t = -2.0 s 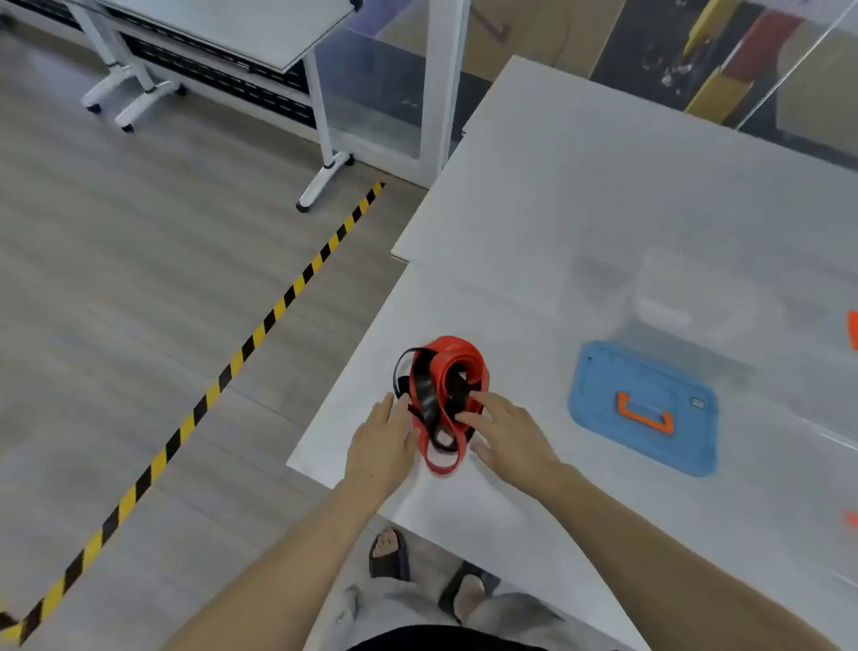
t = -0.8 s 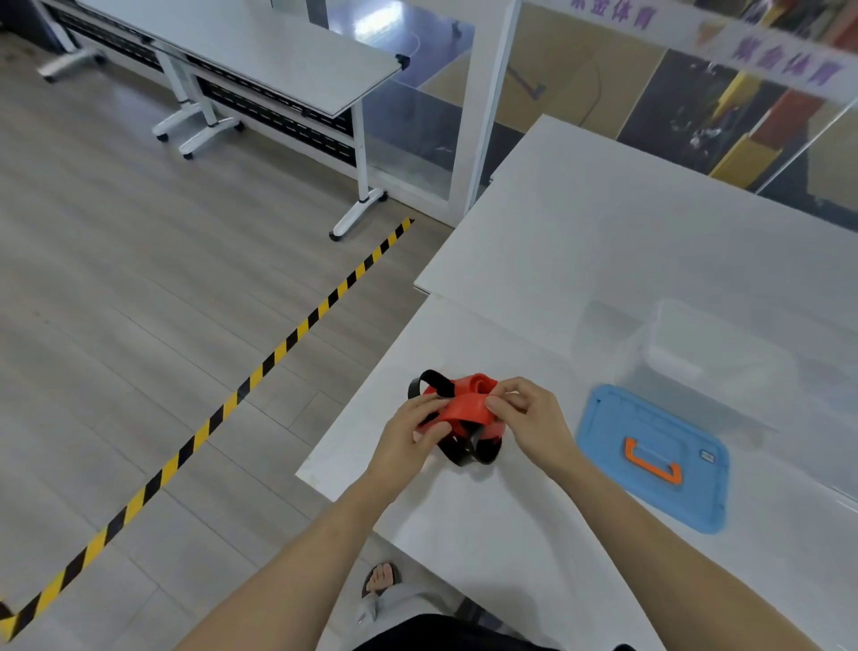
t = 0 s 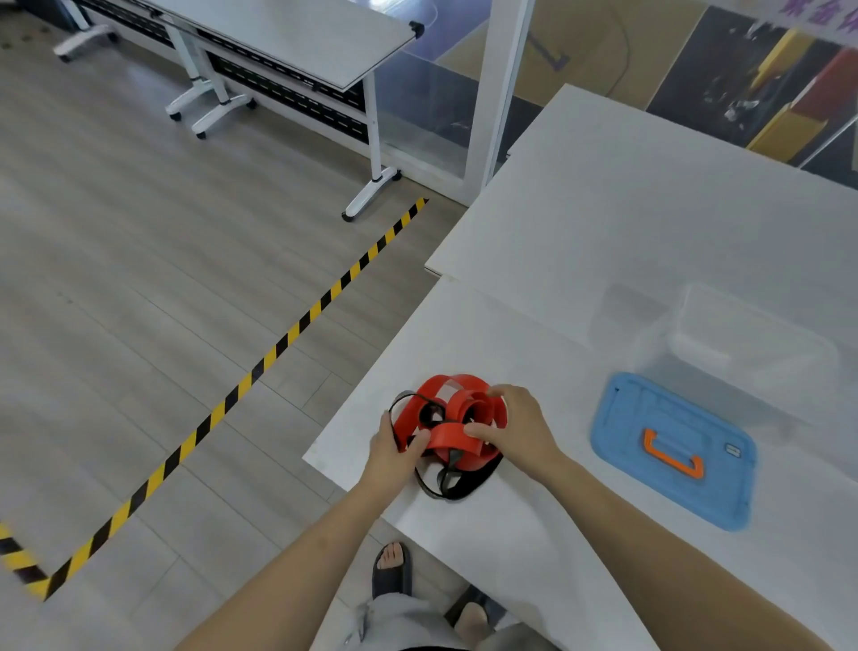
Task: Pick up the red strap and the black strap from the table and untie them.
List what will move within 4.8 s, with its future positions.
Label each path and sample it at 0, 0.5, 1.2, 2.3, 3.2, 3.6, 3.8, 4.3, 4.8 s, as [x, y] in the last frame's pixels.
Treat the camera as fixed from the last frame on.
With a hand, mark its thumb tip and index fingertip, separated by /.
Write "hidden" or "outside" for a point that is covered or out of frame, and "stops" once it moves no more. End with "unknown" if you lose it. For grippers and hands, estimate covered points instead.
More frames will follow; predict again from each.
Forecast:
red strap: [453, 421] [453, 421] [479, 389] [447, 429] [440, 426] [446, 411] [468, 430] [481, 445] [515, 460]
black strap: [445, 463] [442, 437] [471, 364] [421, 366] [421, 366] [413, 375] [436, 393] [458, 405] [447, 408]
left hand: [428, 428]/[409, 412] [450, 442]/[415, 412] [420, 432]/[435, 410] [425, 443]/[428, 404] [399, 461]/[407, 440] [400, 418]/[393, 372] [419, 418]/[415, 364] [412, 411]/[432, 372] [421, 393]/[411, 411]
right hand: [464, 428]/[483, 397] [488, 409]/[477, 407] [494, 414]/[503, 403] [527, 492]/[523, 462] [416, 402]/[430, 396] [441, 418]/[436, 400] [481, 446]/[472, 428] [495, 459]/[488, 429] [468, 439]/[470, 411]

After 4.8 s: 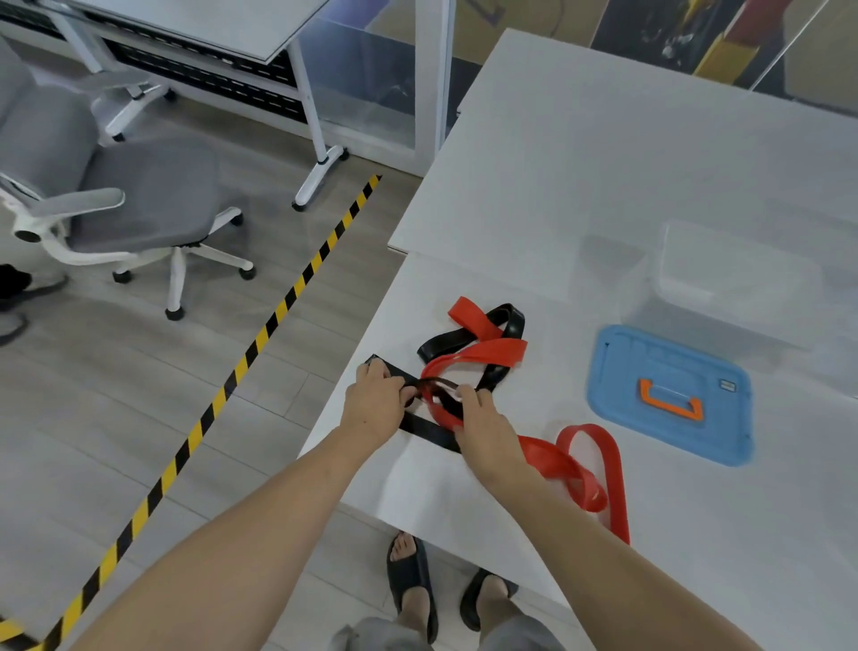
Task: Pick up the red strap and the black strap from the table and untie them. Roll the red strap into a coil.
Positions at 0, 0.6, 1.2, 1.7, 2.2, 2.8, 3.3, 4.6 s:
red strap: [516, 436] [501, 407] [529, 401] [553, 376] [568, 392] [583, 412] [592, 445] [657, 451]
black strap: [436, 393] [448, 391] [443, 390] [434, 400] [451, 415] [446, 424] [427, 397] [457, 411]
left hand: [406, 384]/[399, 404] [408, 362]/[415, 374] [399, 348]/[406, 362] [394, 339]/[399, 353] [404, 375]/[407, 386] [402, 376]/[403, 386] [490, 417]/[475, 388] [644, 428]/[663, 408]
right hand: [464, 423]/[461, 393] [515, 413]/[506, 416] [557, 409]/[554, 403] [636, 364]/[631, 375] [629, 351]/[651, 350] [700, 382]/[750, 388] [759, 465]/[790, 466] [801, 510]/[789, 522]

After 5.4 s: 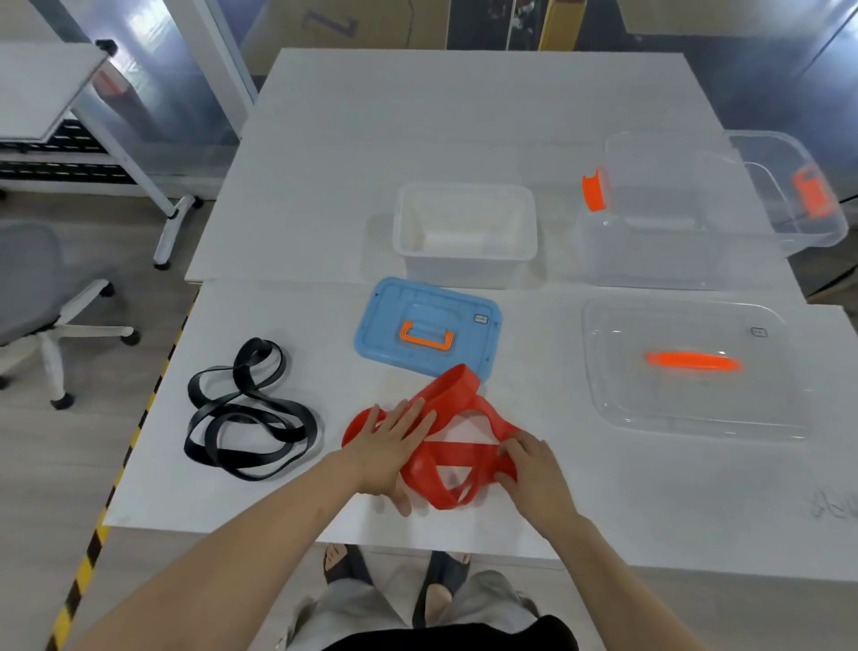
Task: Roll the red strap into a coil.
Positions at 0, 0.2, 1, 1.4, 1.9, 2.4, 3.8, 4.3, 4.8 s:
red strap: [442, 440] [443, 444] [428, 450] [422, 455] [429, 450] stops
black strap: [251, 412] [251, 412] [251, 412] [251, 412] [251, 412] [241, 409] [247, 421] [455, 498] [671, 565]
left hand: [413, 508]/[431, 410] [426, 509]/[431, 413] [433, 535]/[425, 445] [371, 463]/[359, 419] [235, 460]/[220, 416] [203, 419]/[185, 381] [188, 426]/[195, 394] [393, 501]/[399, 440] [660, 591]/[642, 511]
right hand: [500, 475]/[502, 459] [493, 475]/[492, 450] [478, 468]/[480, 442] [421, 436]/[416, 414] [273, 456]/[285, 403] [277, 421]/[275, 410] [251, 431]/[258, 411] [456, 564]/[471, 523] outside/[742, 634]

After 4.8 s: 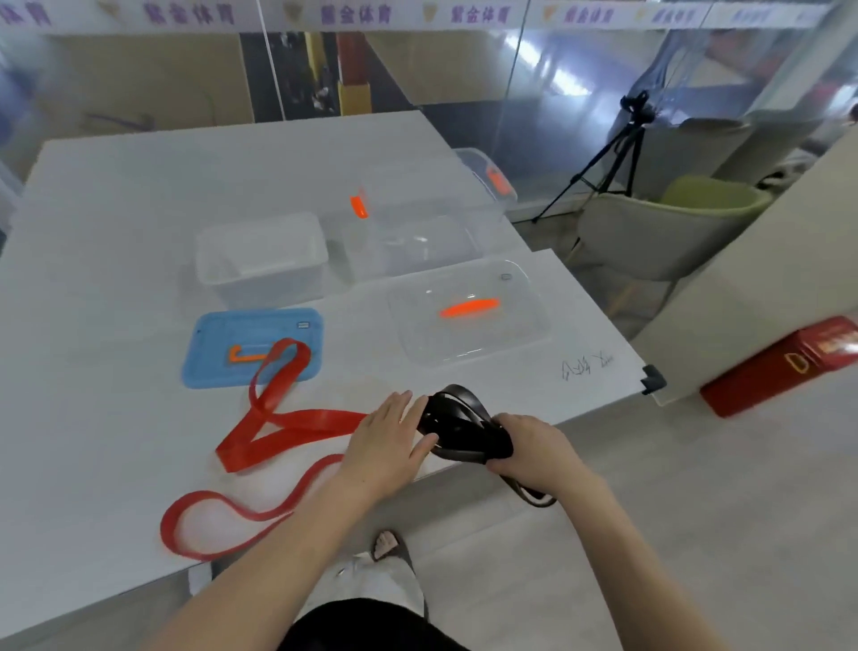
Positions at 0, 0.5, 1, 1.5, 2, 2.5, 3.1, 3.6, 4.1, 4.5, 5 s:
red strap: [268, 443] [268, 443] [268, 443] [268, 443] [268, 443] [268, 443] [290, 438] [300, 435] [260, 431] [244, 399] [226, 271]
black strap: [466, 432] [507, 379] [505, 379] [510, 384] [520, 369] stops
left hand: [433, 430]/[421, 392] [482, 376]/[469, 351] [500, 376]/[471, 361] [505, 387]/[475, 372] [432, 425]/[408, 408] [308, 511]/[283, 491] [224, 455]/[208, 443] [213, 420]/[204, 405] [163, 394]/[165, 379] [137, 281]/[143, 269] [145, 156]/[143, 131]
right hand: [492, 461]/[498, 442] [536, 397]/[536, 381] [536, 392]/[516, 352] [527, 387]/[507, 353] [475, 384]/[463, 372] [367, 456]/[355, 441] [279, 372]/[286, 363] [270, 344]/[290, 337] [229, 335]/[229, 318] [200, 273]/[200, 254] [174, 162]/[185, 151]

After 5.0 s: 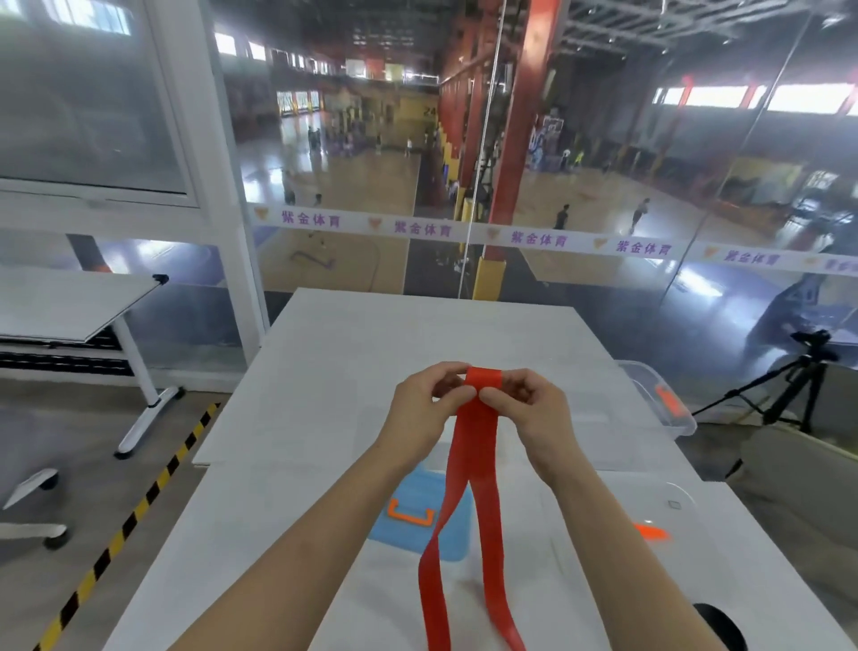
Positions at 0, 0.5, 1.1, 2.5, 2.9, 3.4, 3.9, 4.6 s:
red strap: [473, 470] [478, 504] [480, 492] [471, 472] [465, 458] [460, 432] [458, 407] [462, 427]
left hand: [469, 387]/[470, 368] [475, 420]/[488, 409] [459, 395]/[465, 382] [463, 437]/[450, 427] [448, 410]/[443, 387] [423, 387]/[419, 364] [450, 369]/[447, 339] [445, 388]/[455, 376]
right hand: [483, 393]/[489, 383] [497, 457]/[502, 434] [477, 463]/[488, 436] [470, 416]/[464, 405] [459, 424]/[473, 411] [465, 424]/[475, 405] [471, 375]/[467, 362] [474, 420]/[481, 402]

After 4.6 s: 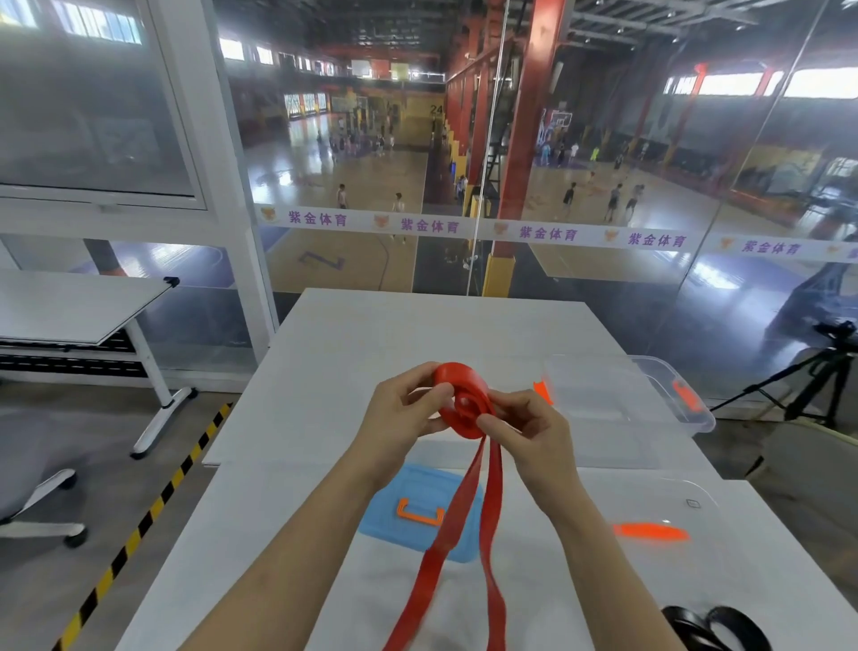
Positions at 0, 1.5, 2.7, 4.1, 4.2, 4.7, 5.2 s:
red strap: [469, 427] [466, 489] [477, 440] [480, 487] [478, 487] [475, 486] [478, 468]
left hand: [450, 386]/[460, 374] [461, 461]/[468, 440] [457, 409]/[462, 393] [480, 460]/[485, 431] [474, 457]/[478, 434] [462, 466]/[465, 428] [458, 442]/[461, 418]
right hand: [481, 419]/[488, 400] [472, 480]/[471, 442] [496, 445]/[498, 414] [491, 476]/[489, 438] [490, 487]/[488, 441] [488, 485]/[489, 452] [493, 483]/[495, 438]

